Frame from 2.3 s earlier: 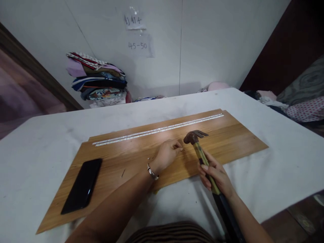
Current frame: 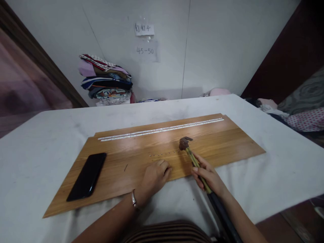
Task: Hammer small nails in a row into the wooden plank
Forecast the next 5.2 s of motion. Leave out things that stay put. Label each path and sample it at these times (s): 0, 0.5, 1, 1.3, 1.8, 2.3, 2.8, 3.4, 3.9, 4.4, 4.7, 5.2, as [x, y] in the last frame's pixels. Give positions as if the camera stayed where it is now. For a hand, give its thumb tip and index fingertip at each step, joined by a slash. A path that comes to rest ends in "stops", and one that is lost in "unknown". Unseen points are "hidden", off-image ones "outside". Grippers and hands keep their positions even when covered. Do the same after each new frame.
left hand: [170, 168]/[168, 172] [170, 169]/[168, 172] [170, 169]/[168, 172] [170, 169]/[168, 172] [170, 169]/[168, 172] [170, 169]/[168, 172] [170, 169]/[168, 172] [170, 169]/[168, 172] [170, 169]/[167, 172] [170, 168]/[167, 172] [165, 170]/[164, 173] [124, 169]/[123, 171]

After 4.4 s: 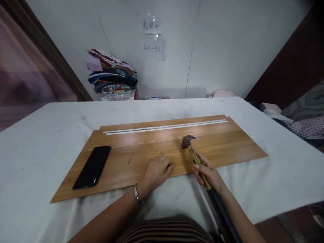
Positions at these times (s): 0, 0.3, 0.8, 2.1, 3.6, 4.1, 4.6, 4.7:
left hand: [172, 165]/[170, 169] [168, 165]/[166, 169] [128, 162]/[127, 164] [127, 161]/[128, 164] [139, 152]/[141, 155] [139, 152]/[140, 156] stops

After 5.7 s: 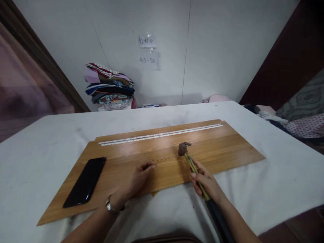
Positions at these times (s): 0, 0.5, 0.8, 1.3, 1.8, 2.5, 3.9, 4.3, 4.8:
left hand: [155, 166]/[156, 169] [159, 168]/[161, 169] [160, 170]/[162, 172] [160, 170]/[162, 173] [160, 170]/[163, 171] [161, 172]/[161, 175] unknown

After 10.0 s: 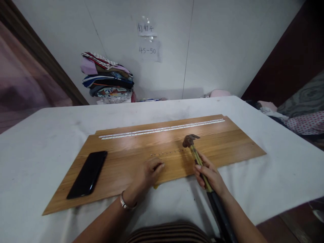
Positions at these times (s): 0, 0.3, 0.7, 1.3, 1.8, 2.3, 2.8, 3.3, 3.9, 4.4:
left hand: [162, 165]/[163, 168] [162, 164]/[163, 167] [162, 164]/[162, 168] [162, 164]/[163, 166] [163, 166]/[162, 170] [163, 166]/[163, 170] [163, 166]/[163, 170] [159, 165]/[164, 162] [136, 159]/[141, 156] [150, 166]/[155, 163]

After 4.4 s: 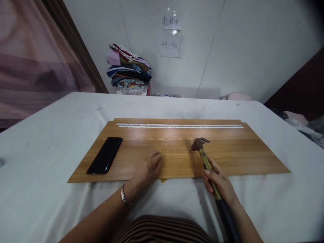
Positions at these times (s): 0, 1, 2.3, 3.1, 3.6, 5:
left hand: [160, 159]/[164, 157] [179, 152]/[179, 154] [179, 142]/[179, 145] [181, 149]/[180, 153] [178, 150]/[176, 153] [178, 149]/[175, 152]

